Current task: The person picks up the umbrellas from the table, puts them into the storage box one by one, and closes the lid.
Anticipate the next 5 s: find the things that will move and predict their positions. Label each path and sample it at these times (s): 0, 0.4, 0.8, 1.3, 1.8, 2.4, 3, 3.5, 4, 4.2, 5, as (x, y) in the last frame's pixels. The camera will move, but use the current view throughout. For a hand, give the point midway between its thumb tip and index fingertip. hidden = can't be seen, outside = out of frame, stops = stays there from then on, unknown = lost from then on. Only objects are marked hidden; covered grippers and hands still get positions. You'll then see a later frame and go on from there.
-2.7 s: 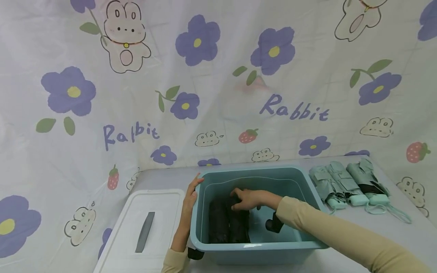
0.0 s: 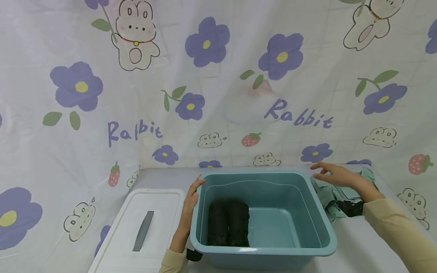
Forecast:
mint green folded umbrella: (328, 196) (328, 196) (328, 196) (328, 196) (328, 196) (329, 198) (328, 199) (331, 200) (331, 199) (331, 198) (322, 188)
right hand: (306, 170) (310, 172) (309, 175) (311, 181) (308, 183) (305, 181) (310, 179) (312, 177) (312, 173) (312, 170) (307, 161)

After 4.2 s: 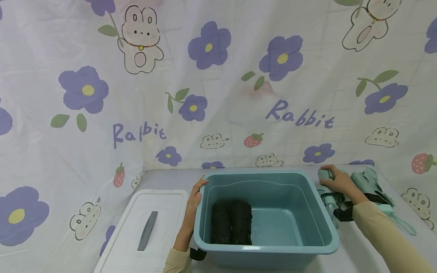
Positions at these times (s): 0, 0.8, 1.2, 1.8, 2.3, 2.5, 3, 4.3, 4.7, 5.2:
mint green folded umbrella: (330, 192) (323, 181) (320, 177) (320, 171) (320, 166) (318, 165) (307, 169) (284, 191) (278, 198) (272, 203)
right hand: (314, 170) (309, 161) (307, 157) (307, 153) (308, 147) (307, 147) (296, 149) (276, 169) (270, 174) (262, 181)

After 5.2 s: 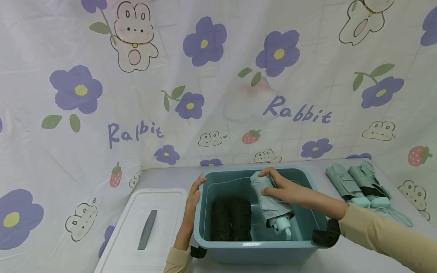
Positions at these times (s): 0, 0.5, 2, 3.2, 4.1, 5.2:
mint green folded umbrella: (271, 200) (268, 203) (259, 215) (259, 218) stops
right hand: (261, 178) (256, 181) (253, 194) (253, 200) (253, 197) (254, 183)

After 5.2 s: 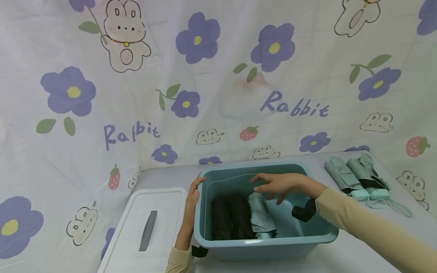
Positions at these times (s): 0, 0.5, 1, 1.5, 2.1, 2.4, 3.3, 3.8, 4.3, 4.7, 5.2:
right hand: (253, 181) (260, 174) (268, 166) (277, 158) (287, 152) (295, 153) (312, 157) (318, 163) (325, 166) (327, 169) (325, 171)

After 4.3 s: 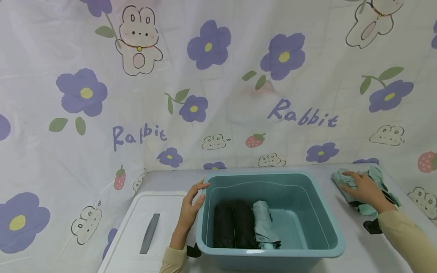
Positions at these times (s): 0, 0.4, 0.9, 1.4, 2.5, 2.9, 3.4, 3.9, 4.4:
mint green folded umbrella with black band: (354, 192) (354, 192) (354, 192) (349, 190) (347, 190) (348, 190) (345, 189) (340, 186) (336, 185)
right hand: (333, 176) (335, 179) (332, 181) (331, 181) (328, 178) (329, 175) (329, 171) (329, 165) (328, 163)

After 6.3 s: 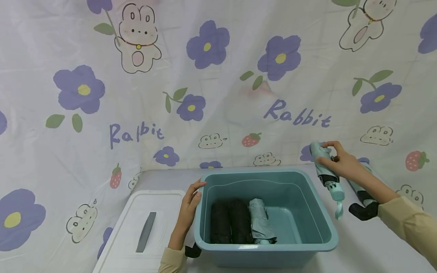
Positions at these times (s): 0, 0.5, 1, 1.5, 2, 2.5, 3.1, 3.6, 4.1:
mint green folded umbrella with black band: (326, 171) (317, 174) (309, 181) (301, 190) (293, 196) (289, 204) (281, 215) (278, 221) (273, 223)
right hand: (314, 150) (305, 152) (297, 157) (289, 165) (282, 171) (276, 179) (268, 191) (273, 197) (266, 202)

